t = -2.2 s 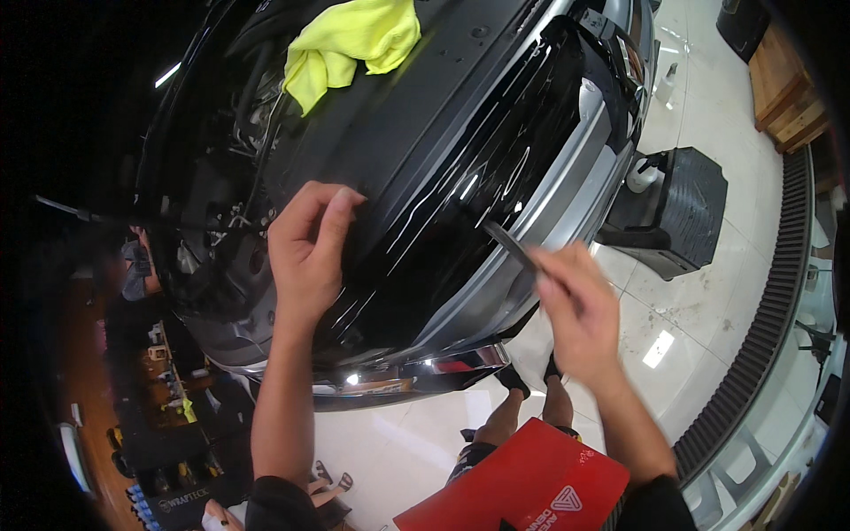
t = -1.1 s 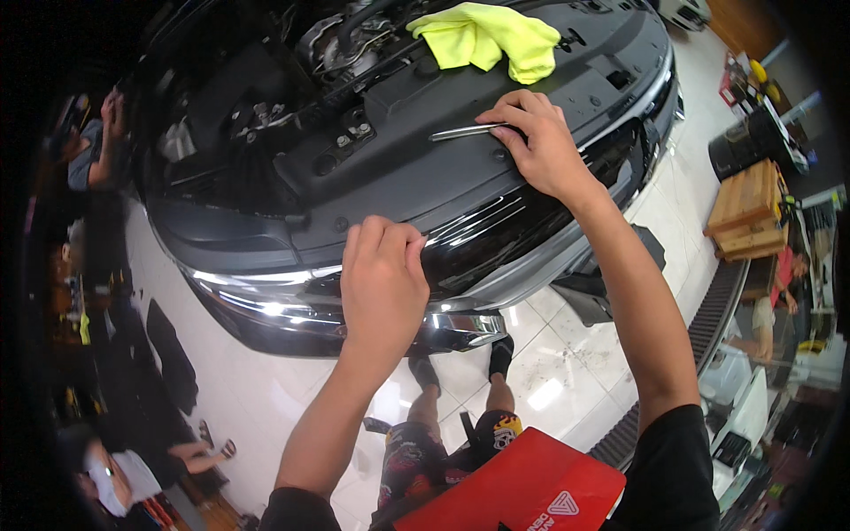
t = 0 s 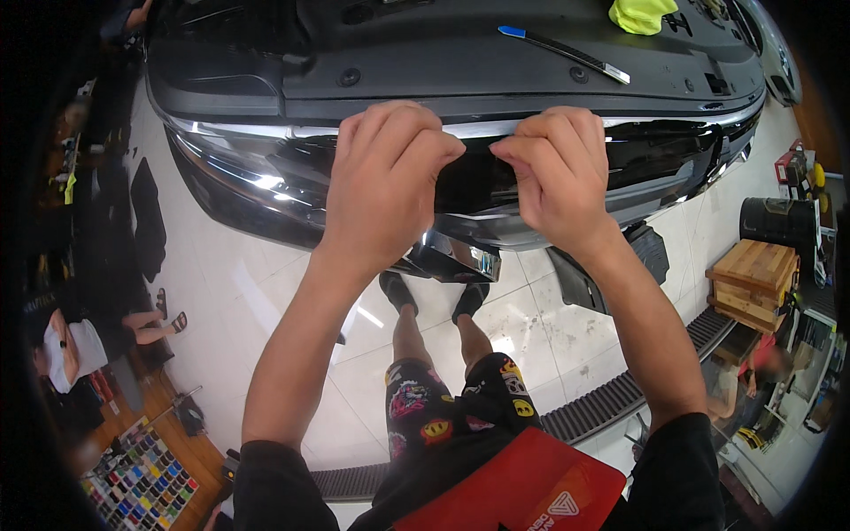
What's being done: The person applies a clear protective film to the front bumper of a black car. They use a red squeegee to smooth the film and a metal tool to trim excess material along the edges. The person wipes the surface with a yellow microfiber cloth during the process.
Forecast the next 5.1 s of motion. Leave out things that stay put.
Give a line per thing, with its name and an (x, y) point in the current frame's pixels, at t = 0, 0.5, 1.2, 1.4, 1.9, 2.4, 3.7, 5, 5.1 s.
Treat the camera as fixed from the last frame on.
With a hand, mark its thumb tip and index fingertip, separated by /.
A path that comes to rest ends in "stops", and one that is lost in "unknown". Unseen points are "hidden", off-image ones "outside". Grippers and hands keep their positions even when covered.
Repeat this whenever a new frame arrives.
left hand: (438, 155)/(450, 148) (441, 154)/(452, 144) (448, 169)/(470, 155) (450, 169)/(469, 156) (524, 147)/(527, 129) (511, 151)/(526, 147) (601, 157)/(614, 148) (653, 152)/(659, 142) (654, 152)/(661, 138)
right hand: (513, 157)/(506, 147) (526, 158)/(522, 143) (526, 164)/(518, 150) (525, 163)/(519, 151) (579, 142)/(588, 132) (606, 151)/(607, 137) (627, 159)/(634, 143) (675, 153)/(684, 135) (677, 151)/(689, 132)

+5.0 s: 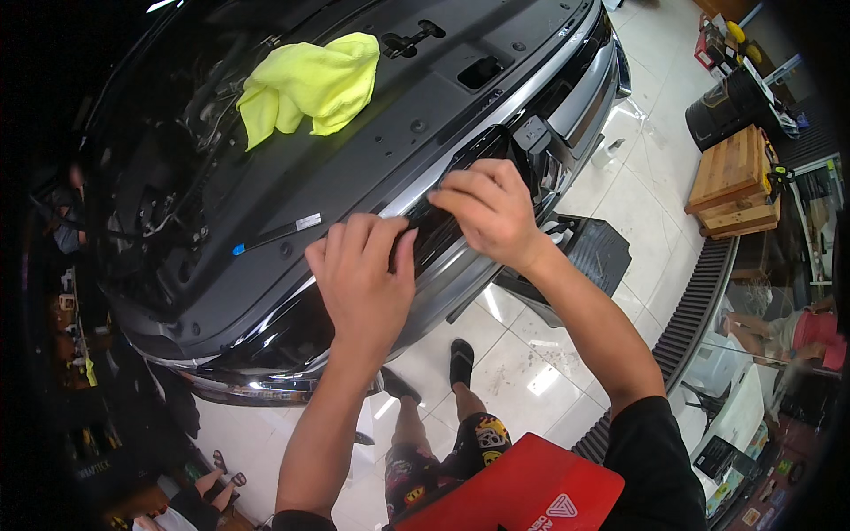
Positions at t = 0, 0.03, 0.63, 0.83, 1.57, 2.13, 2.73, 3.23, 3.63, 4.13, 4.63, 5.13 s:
red squeegee: (525, 494) (525, 494) (525, 494) (525, 494) (525, 494) (525, 494) outside (500, 253) (481, 216) (491, 220) (494, 211) (482, 207)
left hand: (411, 237)/(405, 226) (413, 234)/(406, 221) (450, 196)/(446, 195) (453, 182)/(445, 177) (462, 179)/(461, 174) (450, 206)/(451, 182) (455, 186)/(440, 174) (456, 171)/(446, 165) (450, 172)/(445, 167) (451, 179)/(450, 171) (447, 182)/(452, 171) (416, 204)/(416, 191)
right hand: (458, 202)/(442, 184) (460, 198)/(444, 178) (490, 137)/(486, 125) (491, 135)/(490, 123) (498, 139)/(496, 137) (360, 114)/(359, 105) outside (539, 252)/(547, 244) (496, 235)/(483, 216) (490, 220)/(475, 201) (486, 196)/(478, 187) (482, 222)/(465, 203)

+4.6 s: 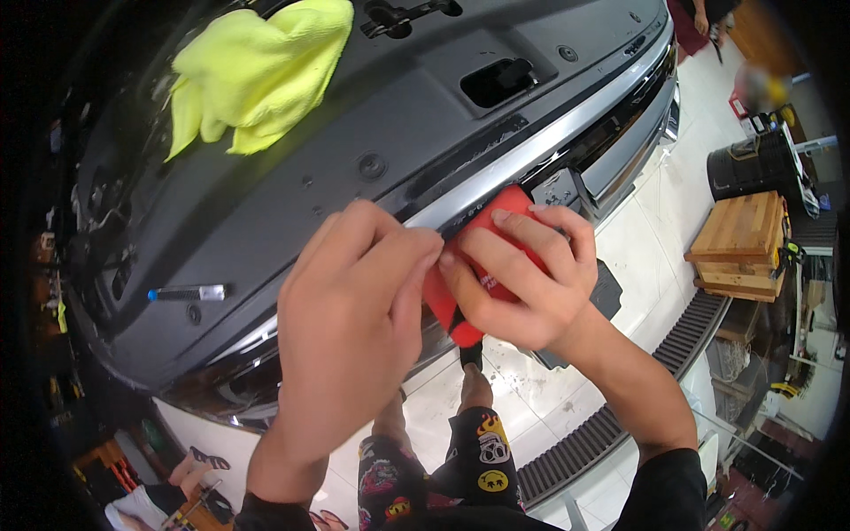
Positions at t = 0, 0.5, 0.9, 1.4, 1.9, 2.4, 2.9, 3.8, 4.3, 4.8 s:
red squeegee: (481, 260) (466, 255) (465, 278) (471, 282) (448, 271) (423, 305) (423, 297) (393, 316) (402, 304) (372, 329)
left hand: (411, 259)/(420, 245) (358, 288)/(358, 271) (362, 295)/(364, 281) (365, 312)/(372, 295) (295, 329)/(288, 316) (300, 337)/(309, 327) (259, 350)/(248, 343) (261, 363)/(256, 356) (233, 362)/(224, 358) (249, 371)/(243, 372)
right hand: (468, 275)/(457, 269) (453, 309)/(432, 290) (440, 333)/(415, 323) (420, 322)/(407, 318) (418, 328)/(390, 306) (371, 362)/(341, 344) (385, 362)/(354, 339) (330, 371)/(308, 357) (361, 371)/(324, 360) (302, 382)/(280, 367)

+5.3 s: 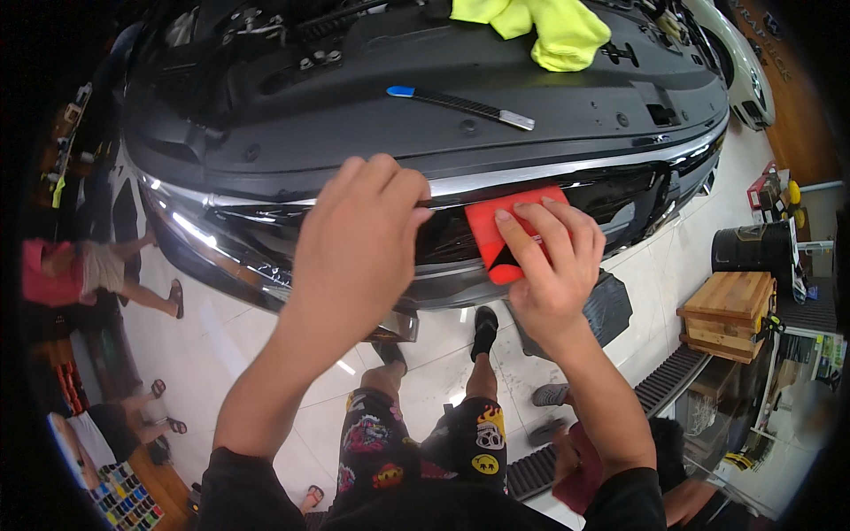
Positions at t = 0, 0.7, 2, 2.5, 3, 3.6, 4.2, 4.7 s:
metal utility knife with blue end: (461, 105) (461, 105) (461, 105) (461, 105) (461, 105) (461, 105) (445, 97) (609, 230)
red squeegee: (515, 231) (478, 240) (412, 247) (365, 256) (332, 250) (305, 156) (327, 115) (327, 115)
left hand: (416, 210)/(415, 196) (401, 208)/(405, 203) (305, 208)/(313, 200) (314, 228)/(321, 214) (259, 194)/(271, 184) (249, 184)/(257, 173) (242, 186)/(253, 176) (618, 144)/(614, 118)
right hand: (518, 254)/(503, 218) (486, 264)/(466, 226) (419, 271)/(395, 231) (364, 268)/(348, 232) (357, 277)/(317, 231) (338, 187)/(323, 143) (478, 138)/(478, 101) (589, 241)/(584, 220)

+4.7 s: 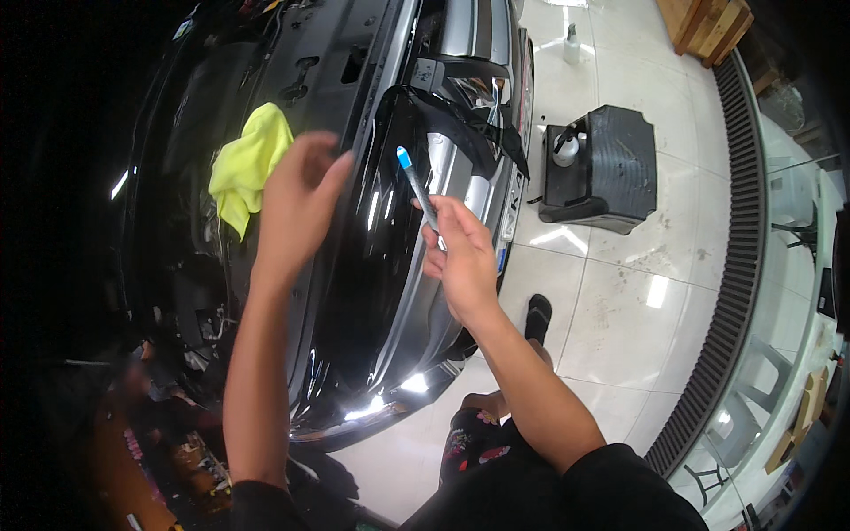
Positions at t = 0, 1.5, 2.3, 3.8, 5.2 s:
metal utility knife with blue end: (422, 199) (421, 118) (410, 130) (413, 117) (408, 148)
left hand: (347, 160)/(333, 144) (389, 100)/(391, 88) (385, 105)/(383, 96) (338, 61)/(351, 68) (343, 50)/(349, 64)
right hand: (439, 211)/(421, 204) (408, 155)/(410, 159) (406, 168)/(410, 167) (400, 149)/(408, 155) (399, 179)/(406, 184)

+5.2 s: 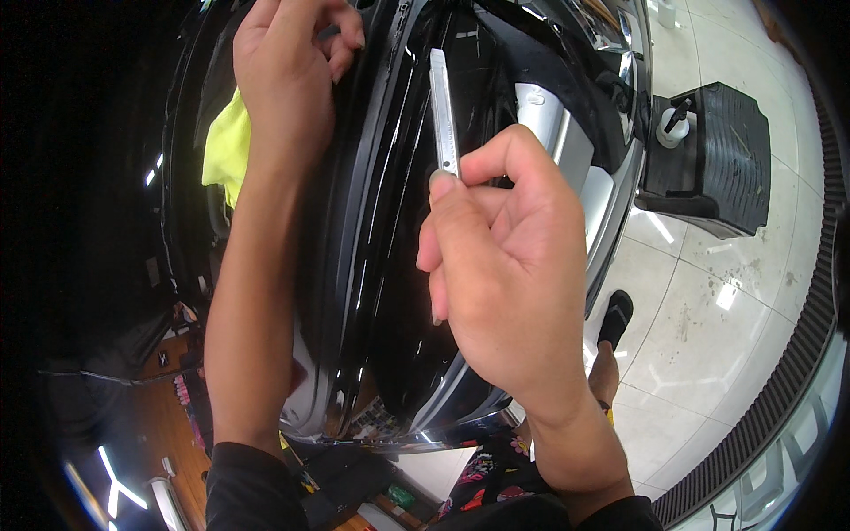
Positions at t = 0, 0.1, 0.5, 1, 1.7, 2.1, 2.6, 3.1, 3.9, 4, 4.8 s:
metal utility knife with blue end: (444, 126) (444, 134) (442, 154) (431, 157) (423, 203) (415, 243) (408, 282) (401, 322) (387, 357) (387, 359) (380, 383)
left hand: outside outside outside outside outside outside outside (111, 149)/(160, 102) (211, 420)/(213, 393) (214, 415)/(216, 392) (237, 411)/(236, 399)
right hand: (439, 181)/(453, 193) (441, 190)/(455, 201) (438, 210)/(465, 231) (417, 224)/(443, 225) (408, 268)/(437, 274) (405, 295)/(430, 308) (401, 313)/(421, 329) (392, 342)/(405, 349) (384, 373)/(396, 376) (383, 375)/(396, 379) (377, 399)/(388, 403)

